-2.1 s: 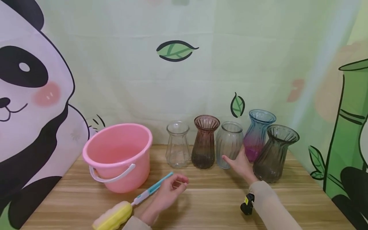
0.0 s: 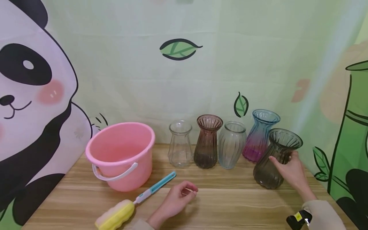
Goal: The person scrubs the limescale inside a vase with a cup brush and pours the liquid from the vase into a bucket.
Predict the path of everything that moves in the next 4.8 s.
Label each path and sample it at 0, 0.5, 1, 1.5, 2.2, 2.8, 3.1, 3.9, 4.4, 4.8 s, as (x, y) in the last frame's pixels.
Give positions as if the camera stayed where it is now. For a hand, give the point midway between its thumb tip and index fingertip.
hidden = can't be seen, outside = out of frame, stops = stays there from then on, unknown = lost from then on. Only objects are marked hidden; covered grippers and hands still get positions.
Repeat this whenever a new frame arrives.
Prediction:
smoky gray ribbed glass vase: (275, 160) (257, 167) (220, 179) (198, 183) (194, 184) stops
yellow sponge cup brush with blue handle: (135, 202) (135, 202) (135, 202) (135, 202) (135, 202) (135, 202) (135, 203) (136, 198) (141, 186) (138, 184)
left hand: (195, 185) (202, 181) (208, 176) (196, 180) (190, 179) (175, 171) (174, 172) (175, 165) (169, 142) (147, 133)
right hand: (270, 150) (251, 156) (214, 168) (195, 173) (192, 172) (195, 179) (195, 183) (195, 182) stops

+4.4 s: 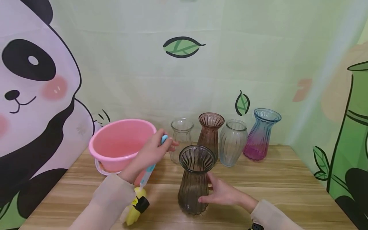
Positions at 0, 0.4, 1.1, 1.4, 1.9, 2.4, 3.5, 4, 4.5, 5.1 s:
yellow sponge cup brush with blue handle: (144, 181) (141, 179) (123, 144) (128, 131) (161, 136) (175, 134) (197, 175) (196, 175) (196, 157) (198, 169)
left hand: (171, 139) (150, 130) (73, 123) (74, 118) (117, 105) (149, 92) (203, 137) (199, 138) (197, 118) (199, 131)

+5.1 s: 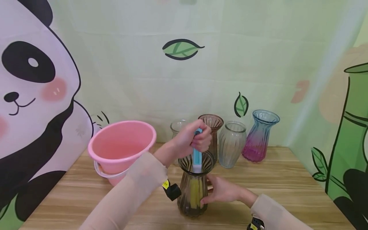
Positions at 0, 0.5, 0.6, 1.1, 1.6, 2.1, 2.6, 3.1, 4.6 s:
yellow sponge cup brush with blue handle: (197, 170) (197, 178) (197, 179) (197, 172) (195, 158) (198, 178) (198, 177) (196, 156) (197, 172)
left hand: (198, 132) (200, 141) (200, 141) (199, 132) (193, 118) (198, 140) (200, 139) (197, 118) (198, 133)

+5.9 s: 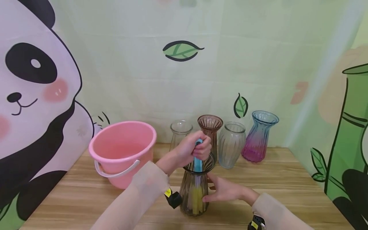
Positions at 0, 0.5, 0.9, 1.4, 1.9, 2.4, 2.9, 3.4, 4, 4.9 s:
yellow sponge cup brush with blue handle: (198, 178) (198, 174) (197, 154) (198, 168) (197, 176) (197, 168) (196, 157) (198, 178) (197, 177) (192, 155)
left hand: (198, 141) (200, 135) (197, 116) (197, 132) (198, 140) (197, 131) (196, 119) (200, 141) (199, 139) (183, 114)

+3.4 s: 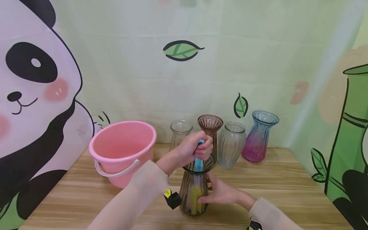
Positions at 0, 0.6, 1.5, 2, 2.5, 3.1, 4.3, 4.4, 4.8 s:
yellow sponge cup brush with blue handle: (198, 178) (197, 177) (191, 154) (188, 146) (177, 137) (128, 126) (139, 184) (140, 182) (138, 193)
left hand: (200, 141) (198, 139) (183, 114) (178, 103) (153, 95) (77, 91) (172, 143) (173, 143) (173, 156)

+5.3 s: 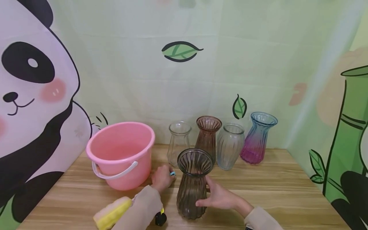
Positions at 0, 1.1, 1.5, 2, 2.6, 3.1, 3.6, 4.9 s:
smoky gray ribbed glass vase: (193, 185) (193, 184) (192, 184) (191, 182) (185, 162) (181, 138) (170, 128) (160, 123)
left hand: (172, 171) (143, 154) (97, 144) (94, 145) (95, 145) (95, 146) (95, 145) (99, 137)
right hand: (193, 182) (194, 179) (190, 179) (189, 175) (186, 161) (178, 139) (169, 124) (164, 125)

